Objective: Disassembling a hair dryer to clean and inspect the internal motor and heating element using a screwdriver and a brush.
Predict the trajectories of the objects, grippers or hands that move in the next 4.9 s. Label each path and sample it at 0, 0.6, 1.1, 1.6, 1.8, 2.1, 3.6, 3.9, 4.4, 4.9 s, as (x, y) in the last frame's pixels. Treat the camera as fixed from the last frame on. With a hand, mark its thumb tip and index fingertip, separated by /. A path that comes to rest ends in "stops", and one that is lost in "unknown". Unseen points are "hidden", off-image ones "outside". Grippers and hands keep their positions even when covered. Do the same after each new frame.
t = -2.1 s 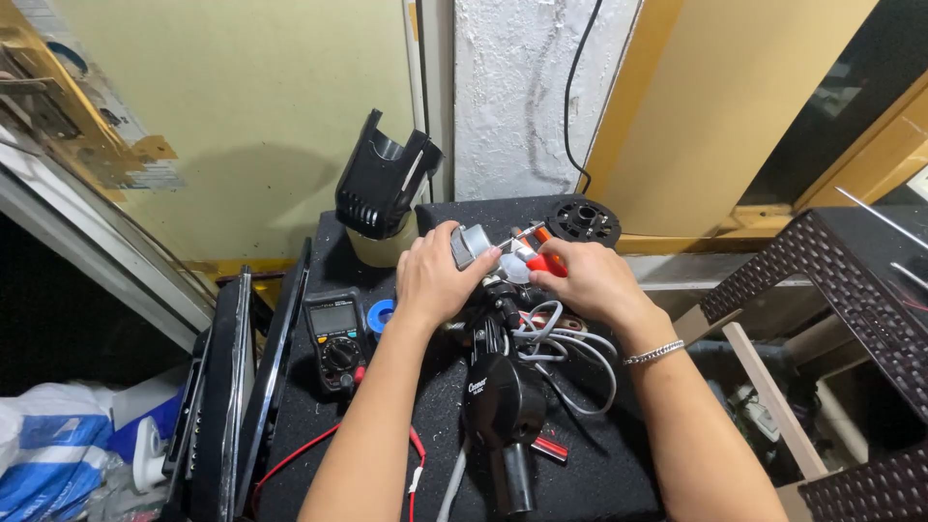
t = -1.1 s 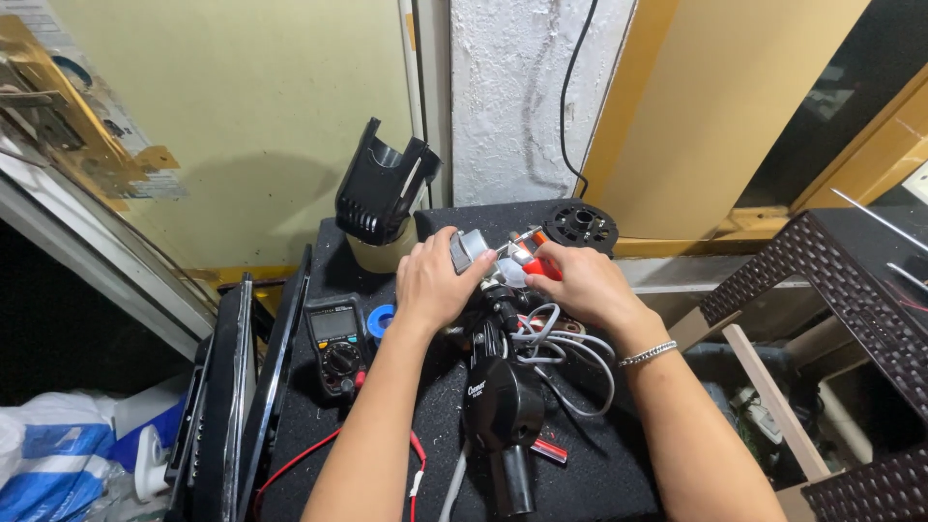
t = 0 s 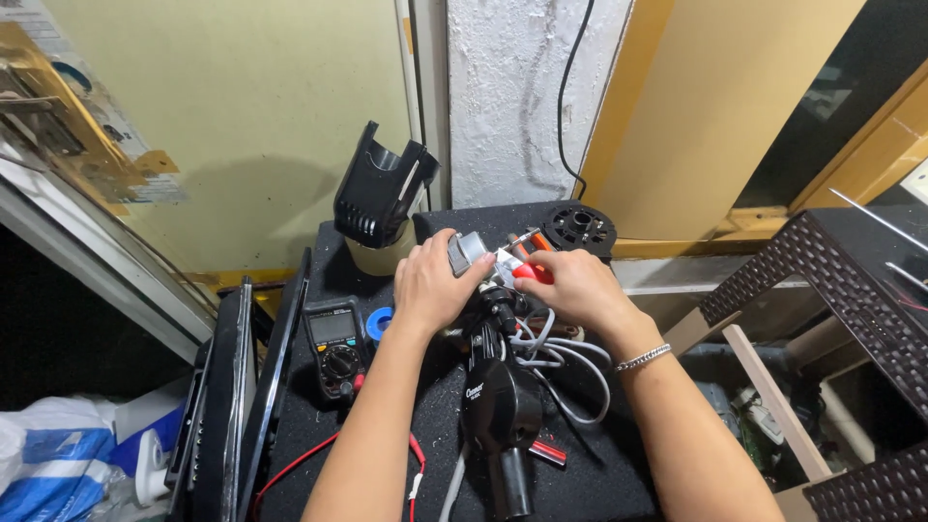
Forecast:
red utility knife: (528, 271) (553, 220) (552, 222) (524, 272) (524, 271) (527, 267) (523, 260) stops
left hand: (492, 255)/(452, 236) (493, 257)/(453, 236) (493, 257)/(454, 236) (491, 255)/(453, 235) (489, 253)/(452, 236) (486, 249)/(451, 235) (470, 243)/(444, 232) stops
right hand: (519, 282)/(523, 267) (528, 226)/(542, 236) (529, 233)/(532, 225) (520, 268)/(527, 285) (521, 273)/(527, 283) (520, 269)/(526, 275) (521, 255)/(531, 271) (517, 260)/(528, 273) (522, 256)/(532, 272) (522, 254)/(534, 270)

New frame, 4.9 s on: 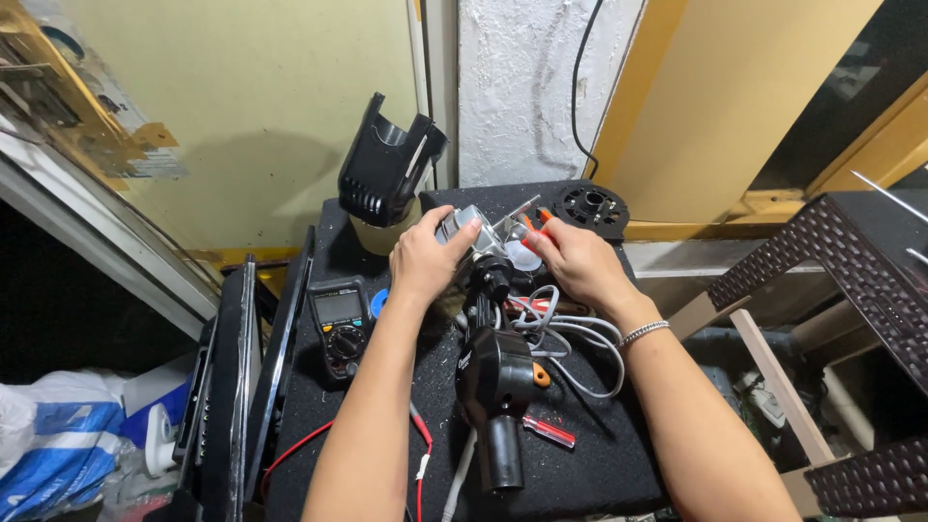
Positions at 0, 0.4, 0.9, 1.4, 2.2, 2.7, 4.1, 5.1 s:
red utility knife: (532, 238) (537, 236) (568, 218) (540, 246) (541, 263) (541, 263) (544, 254) (538, 251)
left hand: (480, 220)/(450, 209) (480, 221)/(451, 210) (490, 230)/(458, 214) (491, 233)/(456, 216) (492, 235)/(458, 218) (492, 236)/(458, 218) (488, 225)/(455, 216) (488, 224)/(455, 215)
right hand: (531, 234)/(543, 251) (534, 235)/(547, 250) (553, 212)/(569, 206) (543, 250)/(543, 235) (546, 210)/(540, 229) (548, 214)/(535, 220) (544, 264)/(538, 258) (537, 266)/(519, 254)

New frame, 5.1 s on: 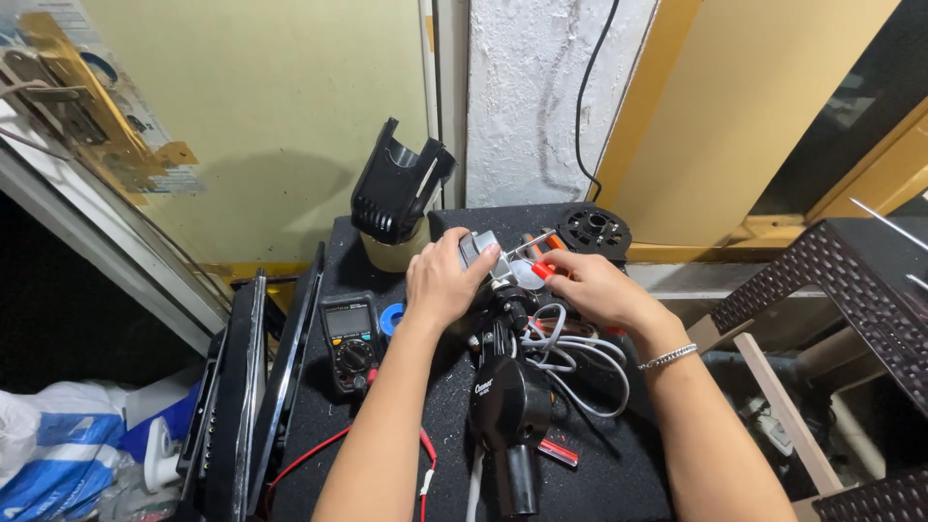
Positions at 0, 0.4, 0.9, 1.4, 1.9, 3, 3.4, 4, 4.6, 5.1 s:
red utility knife: (545, 271) (550, 273) (550, 274) (547, 274) (550, 274) (549, 276) (551, 272) (558, 276) (557, 245) (556, 297)
left hand: (498, 245)/(465, 236) (505, 253)/(464, 237) (500, 249)/(462, 236) (501, 250)/(462, 237) (501, 253)/(464, 238) (500, 254)/(463, 239) (500, 253)/(464, 239) (499, 251)/(464, 239) (502, 255)/(464, 240) (505, 263)/(468, 240)
right hand: (545, 286)/(527, 274) (547, 287)/(536, 262) (547, 285)/(535, 260) (542, 286)/(534, 260) (546, 287)/(540, 262) (546, 291)/(540, 264) (546, 287)/(542, 260) (552, 290)/(553, 267) (562, 244)/(564, 246) (554, 236)/(553, 262)

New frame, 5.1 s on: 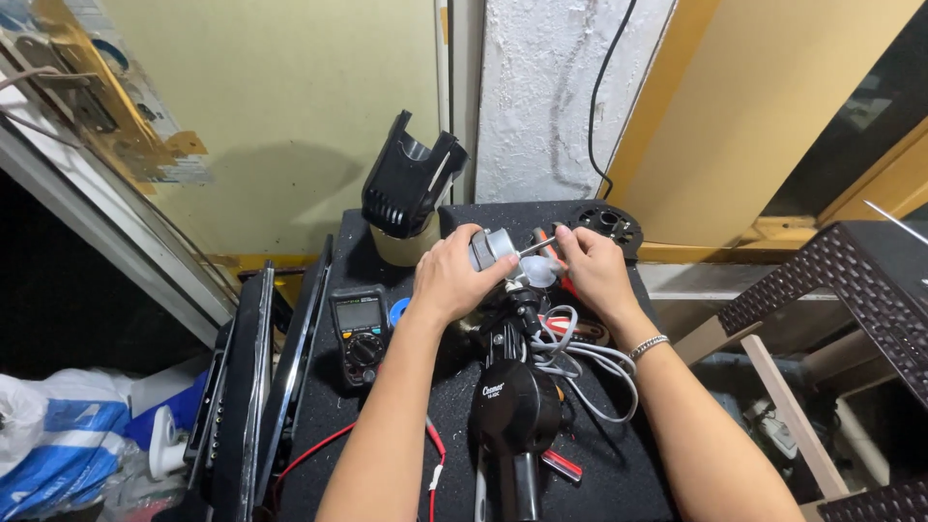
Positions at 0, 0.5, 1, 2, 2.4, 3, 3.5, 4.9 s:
red utility knife: (568, 287) (568, 287) (568, 287) (561, 295) (579, 286) (564, 267) (576, 252) (584, 236)
right hand: (564, 232)/(562, 259) (559, 234)/(549, 248) (562, 230)/(554, 244) (555, 304)/(552, 293) (577, 279)/(588, 282) (557, 274)/(554, 262) (576, 236)/(570, 230) (550, 245)/(582, 254)

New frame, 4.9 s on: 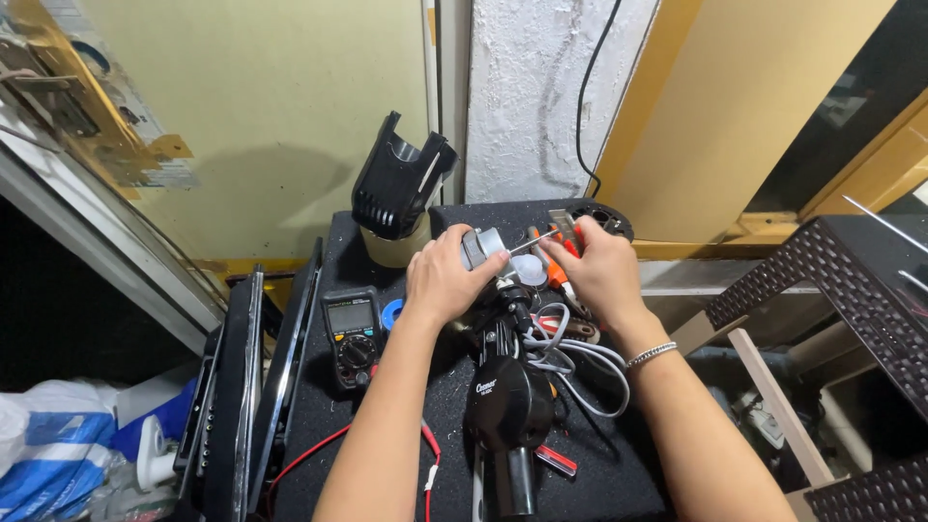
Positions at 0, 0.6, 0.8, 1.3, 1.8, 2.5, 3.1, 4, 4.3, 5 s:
red utility knife: (576, 235) (564, 242) (550, 256) (539, 273) (542, 270) (566, 257) (580, 235) (584, 236) (549, 267) (547, 271)
right hand: (542, 244)/(574, 253) (546, 241)/(560, 242) (542, 256)/(546, 258) (532, 282)/(533, 272) (534, 276)/(538, 270) (547, 258)/(552, 251) (557, 228)/(557, 231) (559, 228)/(568, 222) (542, 271)/(551, 265) (539, 276)/(545, 273)

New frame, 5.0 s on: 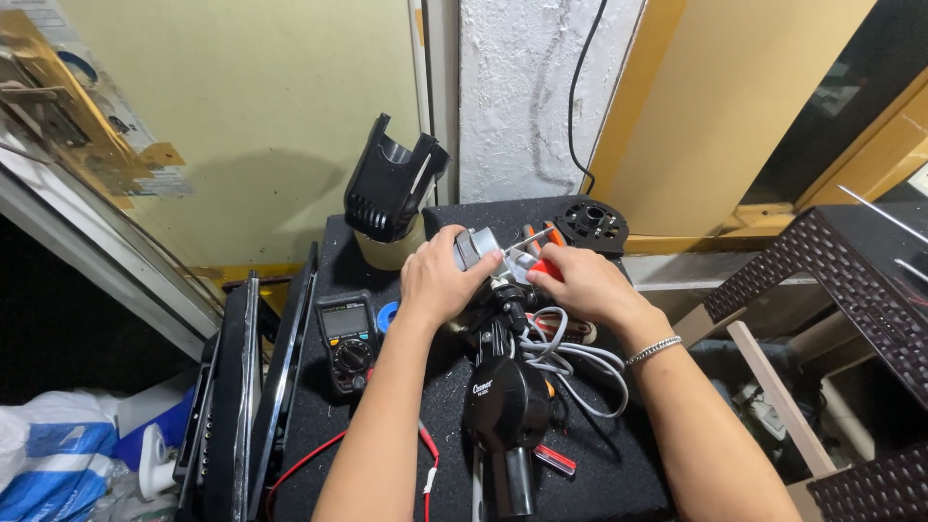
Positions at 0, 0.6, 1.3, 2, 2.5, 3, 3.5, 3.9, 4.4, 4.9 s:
red utility knife: (542, 270) (543, 267) (542, 271) (546, 264) (549, 263) (543, 268) (542, 265) (552, 261) (596, 230) (555, 250)
right hand: (534, 276)/(540, 272) (535, 274)/(542, 273) (532, 280)/(542, 279) (534, 271)/(545, 270) (536, 268)/(546, 266) (530, 274)/(541, 271) (534, 268)/(543, 267) (541, 269)/(547, 265) (580, 227)/(589, 229) (555, 253)/(564, 236)

